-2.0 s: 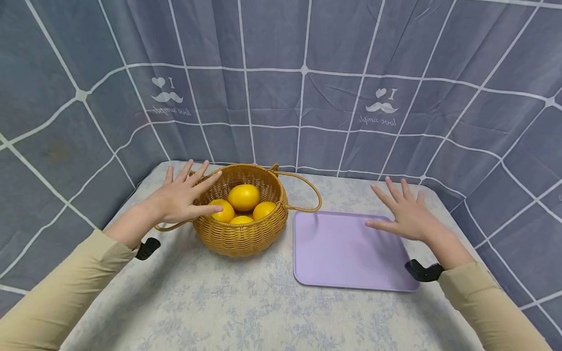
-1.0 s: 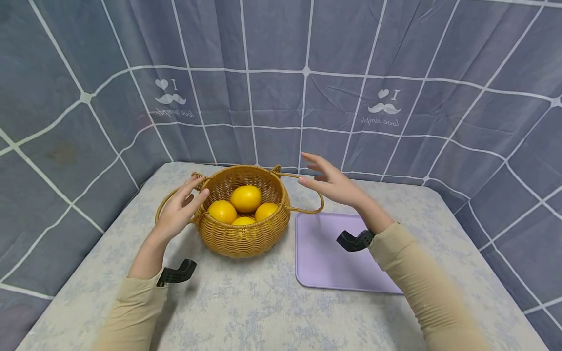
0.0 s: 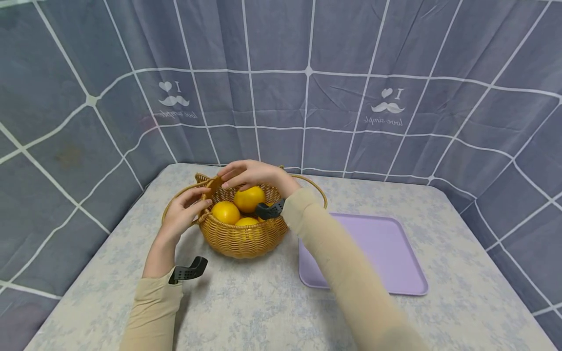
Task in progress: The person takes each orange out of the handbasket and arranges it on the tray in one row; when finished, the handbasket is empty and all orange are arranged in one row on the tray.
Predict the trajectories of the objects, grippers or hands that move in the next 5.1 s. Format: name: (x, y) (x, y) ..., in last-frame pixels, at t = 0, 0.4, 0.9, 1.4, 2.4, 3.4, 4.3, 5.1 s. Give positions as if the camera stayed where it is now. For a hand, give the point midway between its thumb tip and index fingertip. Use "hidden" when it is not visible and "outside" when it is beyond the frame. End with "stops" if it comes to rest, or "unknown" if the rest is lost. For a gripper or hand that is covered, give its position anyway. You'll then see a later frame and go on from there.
right hand: (218, 180) (217, 193) (216, 204) (218, 211) (220, 212) (224, 212) (218, 214) (221, 216)

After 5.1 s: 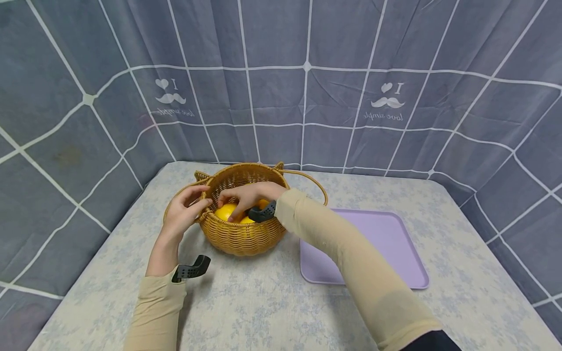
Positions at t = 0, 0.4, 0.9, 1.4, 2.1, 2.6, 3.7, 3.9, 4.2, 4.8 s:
orange: (227, 213) (227, 214) (227, 213) (228, 214) (229, 214) (228, 214) (226, 205) (230, 199) (240, 188) (272, 176)
right hand: (221, 215) (218, 216) (221, 216) (220, 217) (223, 218) (220, 216) (219, 205) (224, 197) (235, 184) (273, 171)

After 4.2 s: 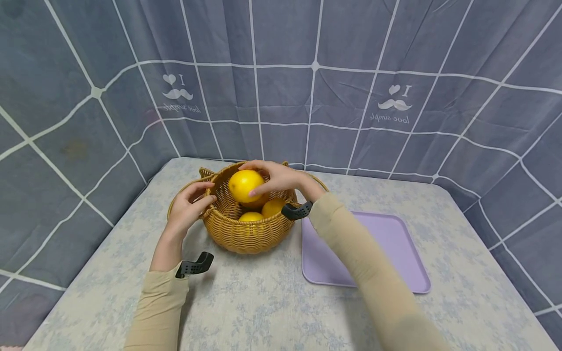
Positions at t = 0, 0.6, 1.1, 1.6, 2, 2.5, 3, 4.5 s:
orange: (246, 186) (279, 175) (313, 188) (334, 206) (336, 224) (335, 232) (333, 234) (327, 231)
right hand: (242, 182) (280, 170) (313, 183) (335, 203) (338, 221) (336, 230) (333, 230) (328, 225)

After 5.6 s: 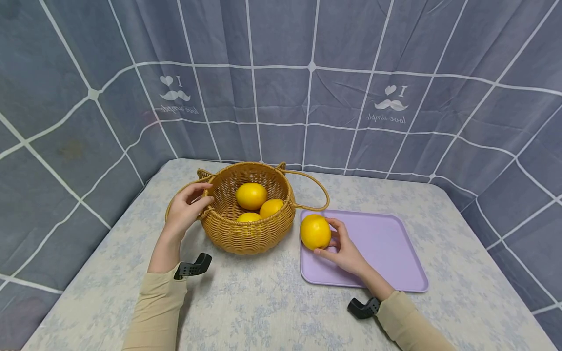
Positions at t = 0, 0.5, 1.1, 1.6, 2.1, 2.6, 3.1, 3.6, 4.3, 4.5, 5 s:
orange: (315, 232) (313, 235) (314, 236) (316, 236) (304, 241) stops
right hand: (318, 236) (317, 236) (318, 236) (320, 236) (328, 234) (315, 196) (264, 162) (233, 150) (230, 175) (231, 178) (234, 185)

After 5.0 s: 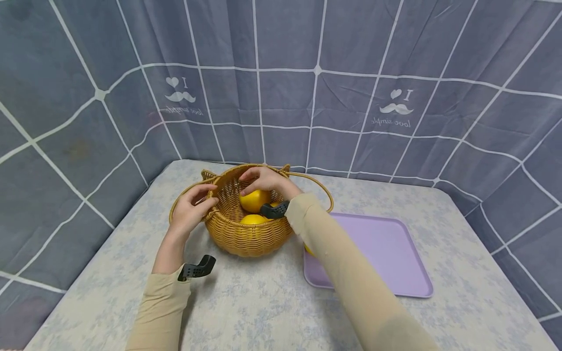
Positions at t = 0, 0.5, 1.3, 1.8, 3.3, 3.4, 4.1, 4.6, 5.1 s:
orange: (255, 199) (253, 201) (249, 203) (245, 206) (242, 205) (241, 204) (260, 184) (297, 186) (336, 199)
right hand: (238, 187) (238, 192) (242, 205) (241, 204) (238, 203) (237, 202) (260, 182) (301, 186) (338, 202)

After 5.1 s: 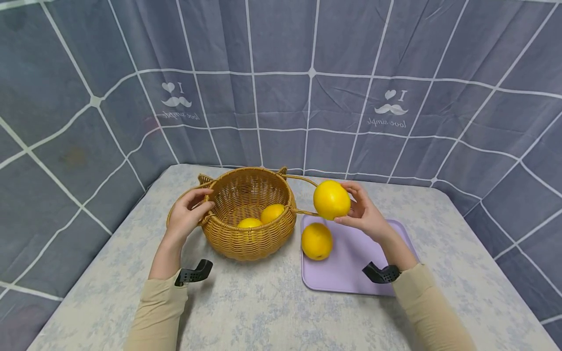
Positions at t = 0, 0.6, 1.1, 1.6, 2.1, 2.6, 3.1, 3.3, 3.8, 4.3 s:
orange: (332, 200) (349, 224) (352, 237) (351, 242) stops
right hand: (334, 203) (353, 227) (355, 240) (354, 246) (350, 247) stops

